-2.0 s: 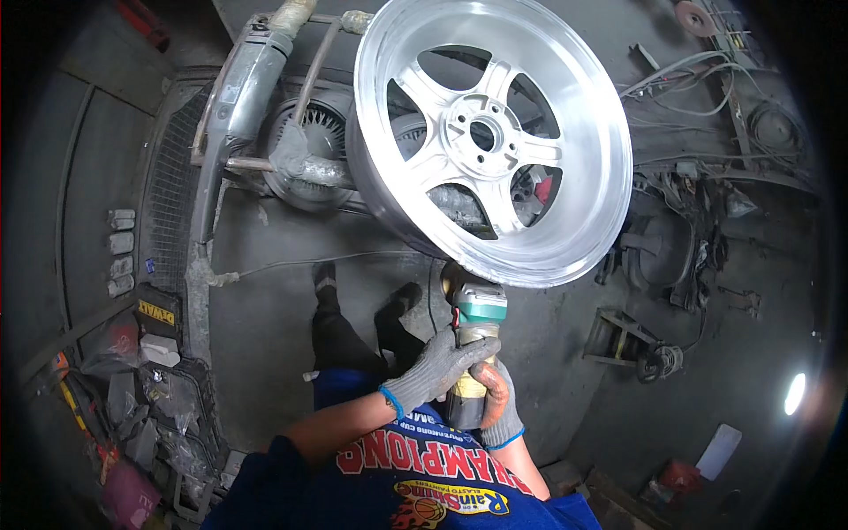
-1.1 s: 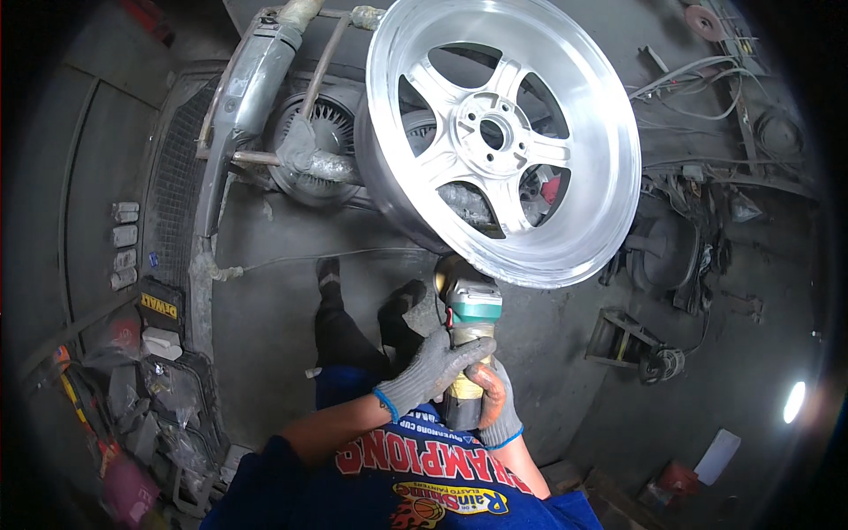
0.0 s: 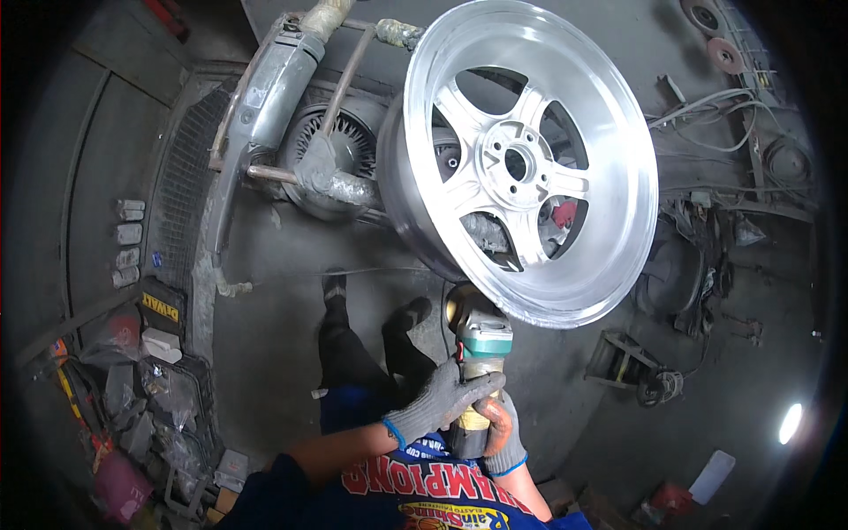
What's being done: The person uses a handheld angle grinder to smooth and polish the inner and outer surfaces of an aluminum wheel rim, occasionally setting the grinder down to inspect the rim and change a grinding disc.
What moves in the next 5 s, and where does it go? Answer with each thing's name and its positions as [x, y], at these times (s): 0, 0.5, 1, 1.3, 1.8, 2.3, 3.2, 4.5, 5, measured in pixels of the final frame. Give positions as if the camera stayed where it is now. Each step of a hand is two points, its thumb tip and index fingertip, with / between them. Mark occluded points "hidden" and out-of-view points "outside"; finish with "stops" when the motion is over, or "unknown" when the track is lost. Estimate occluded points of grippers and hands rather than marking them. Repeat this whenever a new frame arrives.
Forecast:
left hand: [500, 381]/[493, 372] [494, 384]/[489, 377] [497, 385]/[492, 378] [494, 385]/[489, 376] [493, 388]/[492, 381] [492, 386]/[493, 379] [496, 391]/[492, 382] [500, 385]/[498, 382] [487, 395]/[493, 385]

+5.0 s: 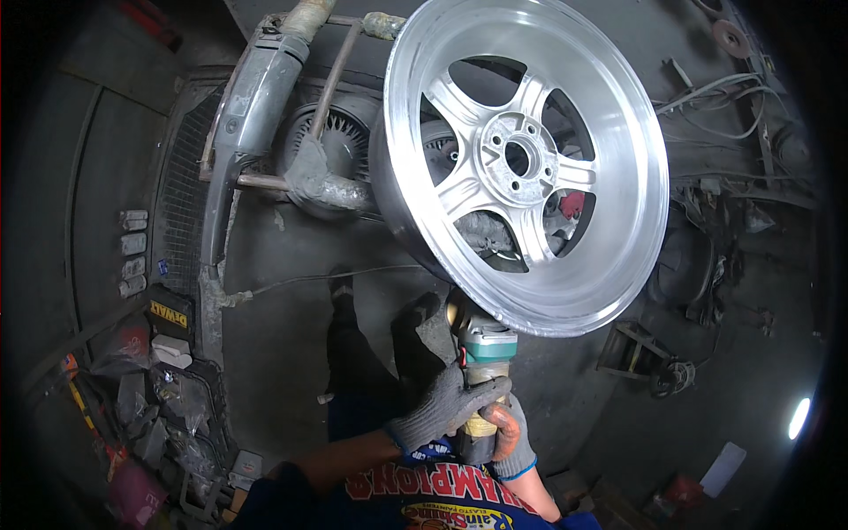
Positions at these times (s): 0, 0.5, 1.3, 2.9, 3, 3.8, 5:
right hand: [494, 412]/[474, 394] [496, 413]/[477, 402] [501, 411]/[480, 399] [513, 399]/[475, 387] [511, 398]/[475, 387] [502, 393]/[469, 385] [494, 418]/[477, 395]

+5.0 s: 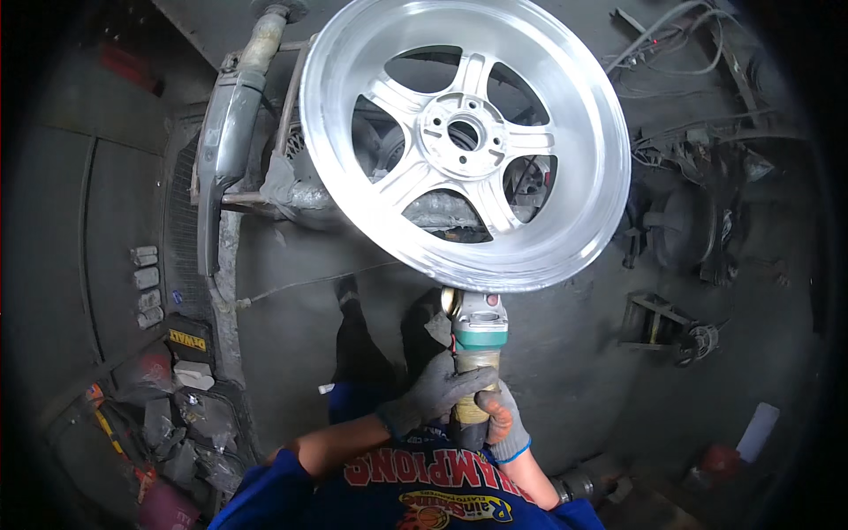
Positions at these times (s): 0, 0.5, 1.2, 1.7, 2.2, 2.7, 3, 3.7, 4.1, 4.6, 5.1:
teal and silver angle grinder: [477, 360] [447, 363] [438, 365] [443, 362] [434, 365] [432, 363] [437, 364] [455, 357] stops
left hand: [489, 377]/[488, 375] [471, 383]/[462, 356] [455, 379]/[443, 359] [458, 379]/[445, 354] [442, 384]/[431, 359] [446, 380]/[436, 356] [448, 380]/[441, 358] [467, 376]/[458, 355] [464, 373]/[455, 355] [468, 372]/[459, 354] [471, 373]/[460, 353]
right hand: [481, 394]/[464, 374] [460, 405]/[441, 372] [455, 406]/[438, 381] [460, 397]/[438, 376] [455, 399]/[437, 376] [449, 402]/[433, 374] [452, 401]/[440, 374] [463, 392]/[455, 371] stops

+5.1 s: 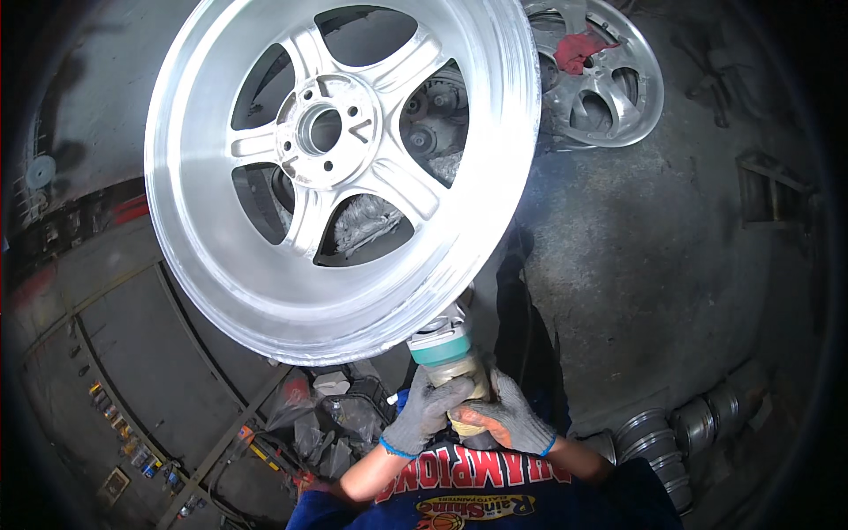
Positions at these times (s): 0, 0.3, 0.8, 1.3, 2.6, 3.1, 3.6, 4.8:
left hand: [466, 387]/[467, 356] [456, 390]/[457, 358] [457, 391]/[460, 359] [454, 389]/[457, 358] [450, 390]/[451, 358] [444, 390]/[448, 358] [446, 390]/[446, 358] [443, 401]/[447, 365]
right hand: [452, 415]/[458, 377] [447, 417]/[452, 381] [448, 418]/[454, 374] [443, 418]/[452, 378] [443, 420]/[450, 375] [440, 418]/[445, 379] [441, 418]/[448, 378] [464, 376]/[438, 378]

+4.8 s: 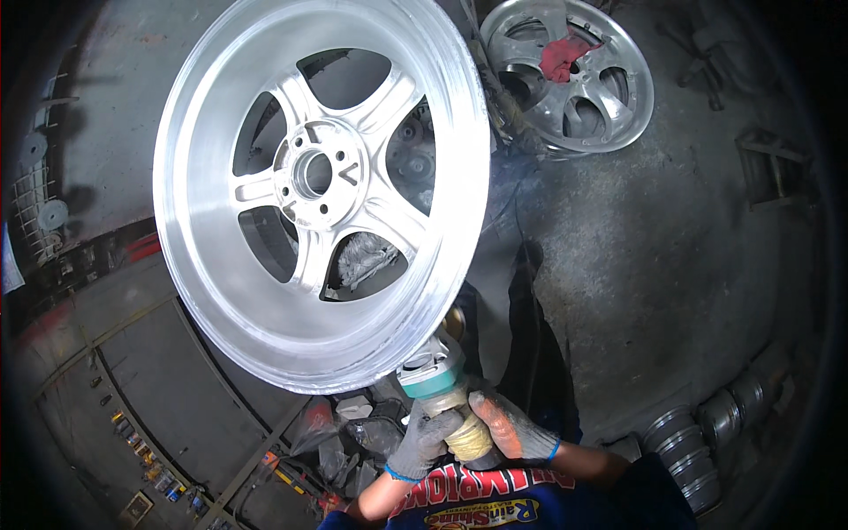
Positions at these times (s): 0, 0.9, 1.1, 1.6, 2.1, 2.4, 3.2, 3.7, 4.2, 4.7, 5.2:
left hand: [451, 420]/[455, 386] [452, 411]/[456, 379] [451, 411]/[458, 377] [451, 412]/[457, 378] [450, 411]/[458, 377] [449, 412]/[460, 375] [449, 411]/[458, 381] [455, 412]/[459, 378] [461, 411]/[463, 377] [457, 406]/[457, 381] [472, 404]/[467, 383]
right hand: [469, 396]/[446, 399] [477, 389]/[462, 391] [478, 392]/[463, 392] [475, 390]/[461, 395] [476, 401]/[462, 388] [476, 401]/[462, 391] [476, 402]/[470, 387] [480, 404]/[469, 389] [481, 405]/[470, 387] [475, 390]/[460, 382] [483, 387]/[469, 380]

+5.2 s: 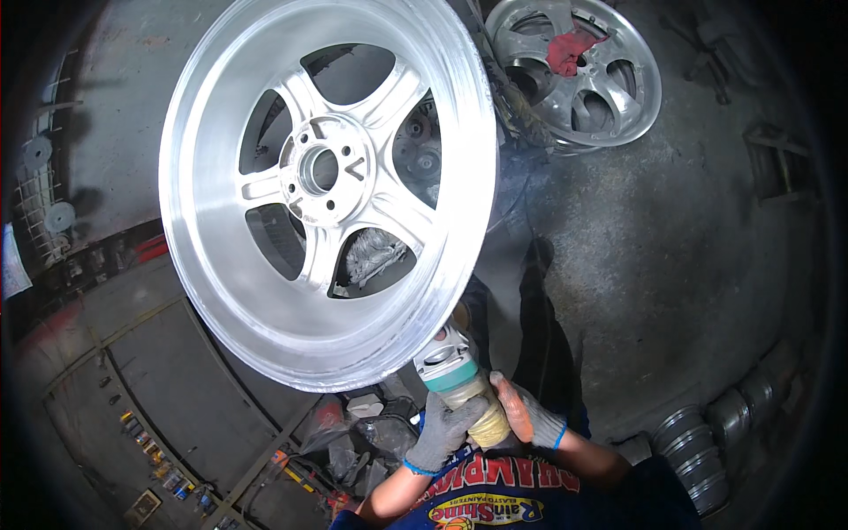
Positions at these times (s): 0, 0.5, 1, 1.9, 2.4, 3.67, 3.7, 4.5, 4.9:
teal and silver angle grinder: [461, 386] [459, 385] [464, 382] [457, 385] [464, 384] [493, 379] [493, 379] [482, 380] [489, 377]
left hand: [482, 402]/[477, 381] [480, 400]/[475, 377] [482, 400]/[479, 378] [473, 400]/[473, 376] [477, 399]/[477, 376] [511, 389]/[513, 372] [511, 391]/[512, 372] [495, 397]/[496, 373] [498, 395]/[505, 377]
right hand: [493, 385]/[480, 378] [492, 383]/[473, 382] [490, 390]/[477, 374] [492, 377]/[472, 378] [495, 375]/[475, 378] [519, 386]/[491, 384] [521, 384]/[495, 379] [507, 389]/[491, 365] [516, 383]/[494, 364]

